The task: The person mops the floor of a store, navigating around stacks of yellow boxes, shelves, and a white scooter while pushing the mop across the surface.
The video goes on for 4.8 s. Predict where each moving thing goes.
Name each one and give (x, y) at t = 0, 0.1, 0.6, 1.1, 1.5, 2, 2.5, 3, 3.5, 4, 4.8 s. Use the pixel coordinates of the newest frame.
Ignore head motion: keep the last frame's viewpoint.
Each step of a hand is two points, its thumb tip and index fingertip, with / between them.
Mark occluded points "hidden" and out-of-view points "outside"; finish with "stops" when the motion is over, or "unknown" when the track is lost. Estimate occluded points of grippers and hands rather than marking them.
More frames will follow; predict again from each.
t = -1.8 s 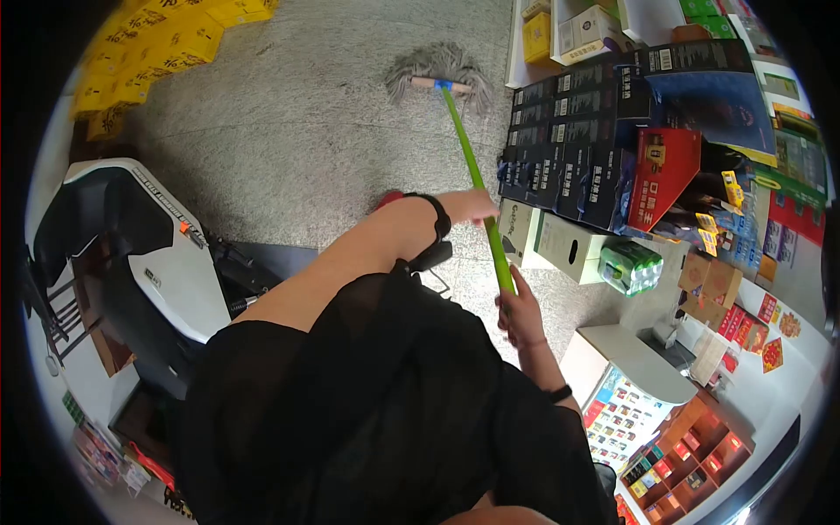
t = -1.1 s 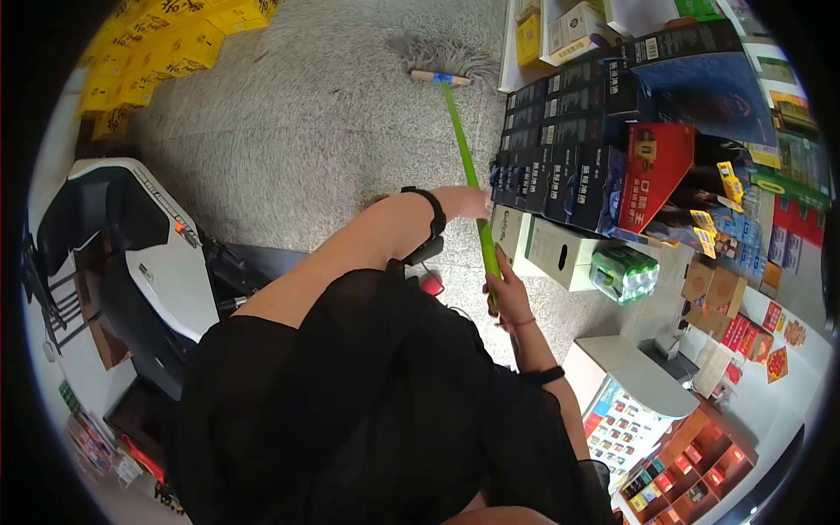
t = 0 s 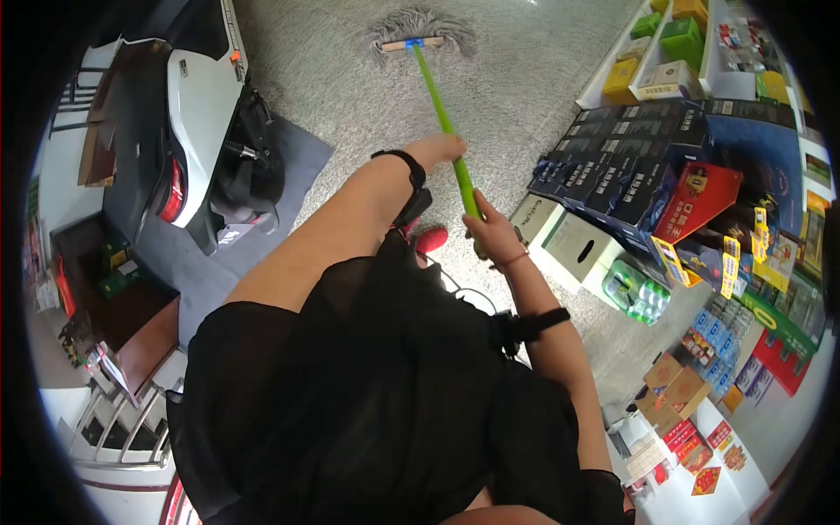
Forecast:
string mop with green handle: (437, 102) (428, 100) (444, 176) (471, 299) (423, 237) (375, 213) (446, 328) (444, 374) (375, 368) (423, 404) (392, 428)
left hand: (466, 148)/(458, 149) (455, 143)/(454, 140) (485, 228)/(470, 203) (510, 349)/(509, 342) (472, 274)/(465, 269) (434, 242)/(425, 235) (502, 348)/(496, 338) (504, 384)/(501, 371) (419, 352)/(415, 351) (474, 390)/(469, 382) (430, 404)/(427, 395)
right hand: (465, 219)/(474, 192) (455, 212)/(466, 185) (496, 310)/(502, 280) (535, 431)/(543, 408) (490, 363)/(497, 334) (454, 325)/(454, 295) (530, 420)/(530, 397) (541, 443)/(539, 423) (451, 432)/(444, 412) (508, 460)/(503, 442) (467, 466)/(455, 455)

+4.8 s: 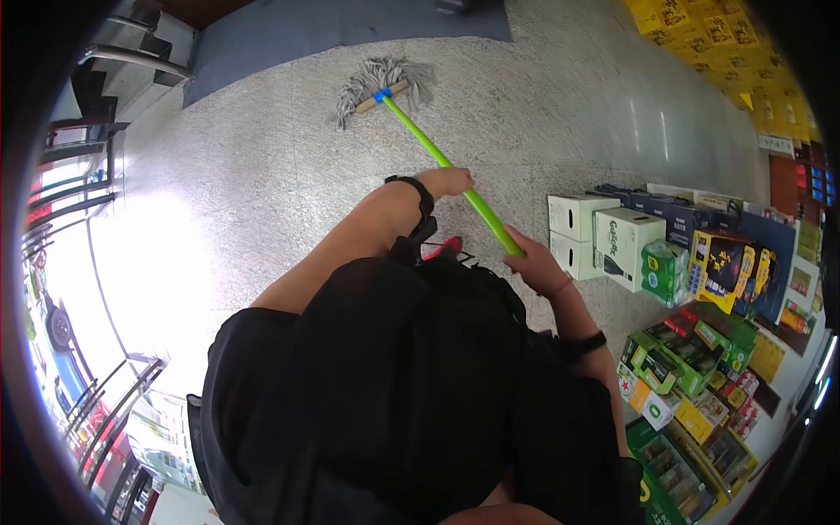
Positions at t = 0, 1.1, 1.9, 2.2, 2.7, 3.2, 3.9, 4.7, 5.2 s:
string mop with green handle: (429, 146) (351, 215) (214, 143) (205, 142) (232, 196) (196, 185) (121, 175) (109, 190) (98, 148)
left hand: (474, 185)/(467, 182) (429, 244)/(424, 245) (261, 150)/(266, 150) (254, 155)/(259, 155) (303, 215)/(303, 220) (249, 189)/(257, 195) (144, 181)/(153, 184) (99, 260)/(105, 259) (103, 169)/(107, 171)
right hand: (507, 260)/(508, 225) (467, 335)/(461, 295) (244, 186)/(248, 161) (234, 189)/(235, 166) (293, 285)/(284, 249) (230, 243)/(224, 215) (128, 205)/(133, 189) (127, 200)/(137, 198) (95, 171)/(103, 173)

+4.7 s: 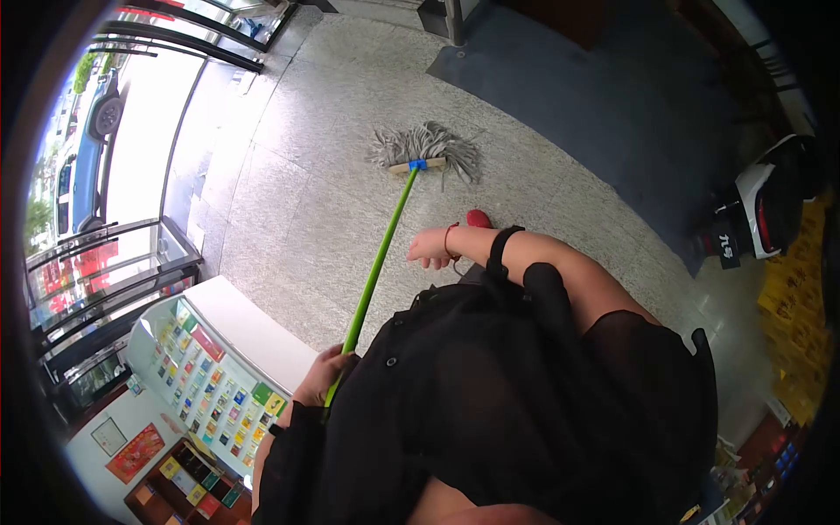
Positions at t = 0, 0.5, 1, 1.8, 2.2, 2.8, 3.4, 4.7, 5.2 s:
string mop with green handle: (392, 226) (376, 91) (344, 58) (305, 112) (286, 109) (262, 53) (251, 171) (252, 204) (243, 302)
left hand: (354, 358)/(357, 350) (372, 147)/(377, 158) (368, 101)/(370, 110) (348, 141)/(349, 149) (324, 147)/(325, 154) (283, 67)/(284, 73) (277, 207)/(277, 211) (281, 222)/(281, 227) (272, 326)/(274, 323)
right hand: (409, 258)/(422, 265) (364, 145)/(372, 158) (334, 123)/(347, 124) (296, 208)/(309, 188) (284, 205)/(296, 180) (249, 91)/(263, 79) (214, 279)/(224, 260) (231, 302)/(241, 286) (226, 411)/(232, 399)

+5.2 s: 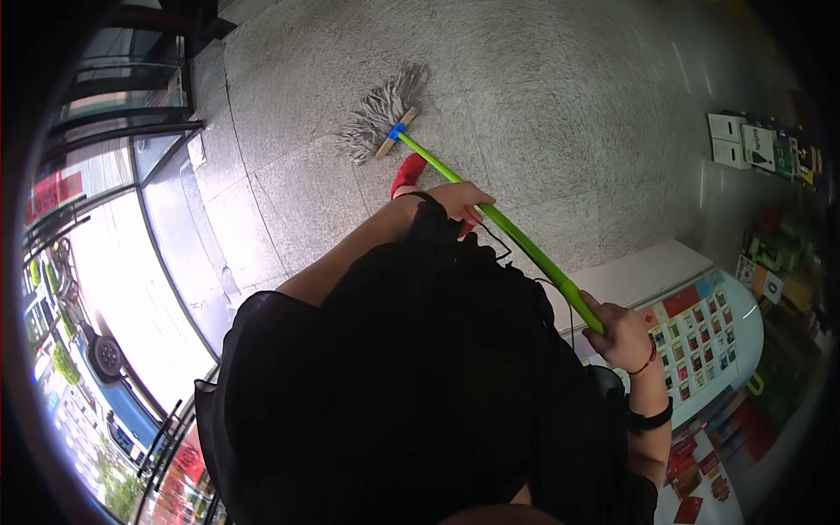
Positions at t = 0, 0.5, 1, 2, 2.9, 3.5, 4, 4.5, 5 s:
string mop with green handle: (445, 172) (401, 144) (454, 134) (619, 225) (648, 170) (697, 236) (711, 158) (725, 143) (725, 172)
left hand: (490, 200)/(481, 209) (445, 151)/(444, 163) (472, 134)/(471, 143) (635, 237)/(624, 248) (662, 196)/(646, 206) (705, 282)/(686, 282) (704, 178)/(697, 185) (719, 172)/(716, 174) (717, 195)/(711, 191)
right hand: (590, 332)/(586, 293) (515, 231)/(504, 199) (567, 202)/(559, 178) (696, 317)/(697, 299) (713, 271)/(714, 251) (721, 346)/(725, 330) (735, 233)/(735, 220) (744, 212)/(743, 205) (743, 219)/(733, 219)

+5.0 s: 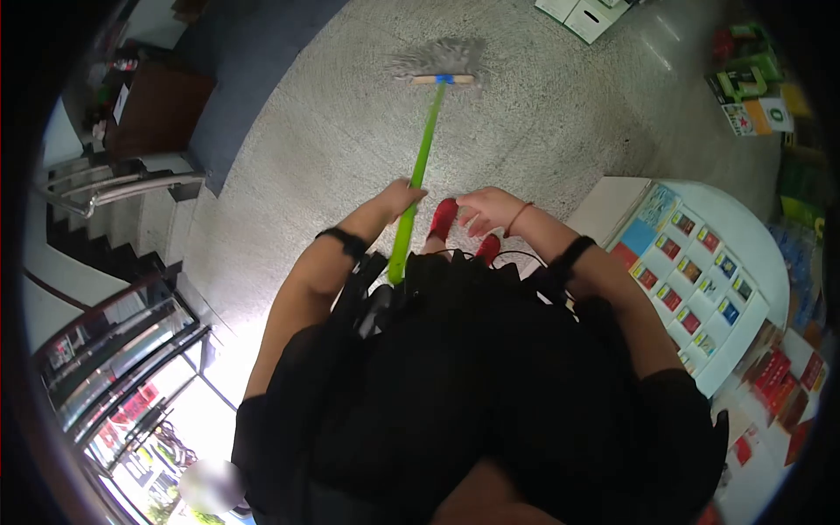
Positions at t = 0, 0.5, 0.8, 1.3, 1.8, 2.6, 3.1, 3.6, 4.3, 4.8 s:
string mop with green handle: (427, 142) (424, 150) (441, 124) (576, 66) (563, 59) (608, 46) (676, 49) (641, 41) (690, 58) (736, 90)
left hand: (426, 194)/(419, 197) (321, 272)/(328, 264) (318, 233)/(321, 212) (519, 71)/(516, 69) (499, 63)/(500, 65) (578, 44)/(571, 48) (676, 58)/(669, 63) (615, 46)/(606, 51) (683, 42)/(674, 43) (729, 79)/(721, 78)
right hand: (459, 199)/(458, 208) (397, 170)/(405, 181) (414, 148)/(423, 160) (543, 76)/(537, 87) (520, 80)/(516, 88) (576, 56)/(570, 68) (663, 56)/(659, 62) (613, 52)/(605, 65) (669, 49)/(665, 61) (717, 80)/(711, 83)

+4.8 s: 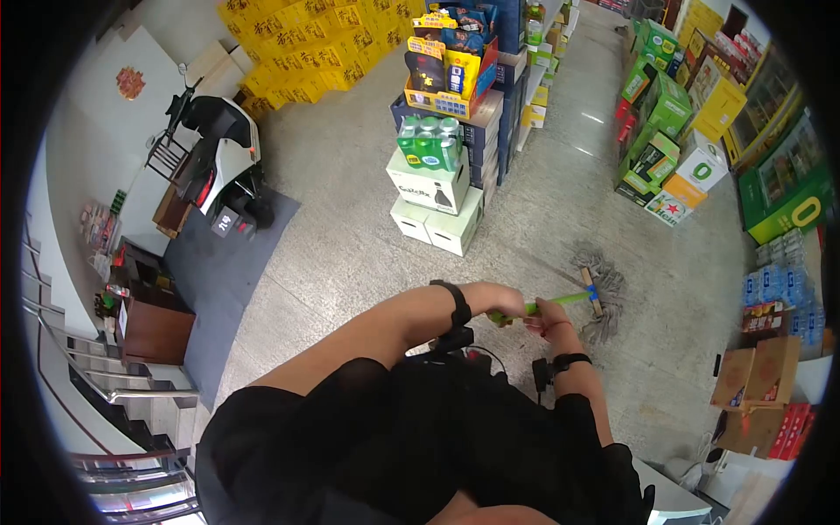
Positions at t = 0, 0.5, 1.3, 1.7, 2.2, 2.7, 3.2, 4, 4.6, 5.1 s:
string mop with green handle: (560, 302) (509, 297) (642, 260) (653, 258) (616, 267) (671, 279) (718, 293) (686, 297) (739, 317) (740, 315)
left hand: (523, 316)/(514, 321) (434, 309)/(439, 310) (622, 268)/(615, 272) (627, 266)/(620, 270) (559, 275)/(556, 277) (645, 278)/(641, 279) (710, 288)/(704, 290) (664, 282)/(659, 281) (734, 307)/(727, 307) (732, 311)/(727, 311)
right hand: (534, 299)/(530, 307) (470, 302)/(469, 311) (622, 264)/(614, 272) (623, 262)/(617, 273) (572, 269)/(566, 286) (636, 275)/(627, 288) (697, 290)/(691, 295) (648, 286)/(636, 297) (720, 309)/(710, 315) (721, 309)/(713, 317)

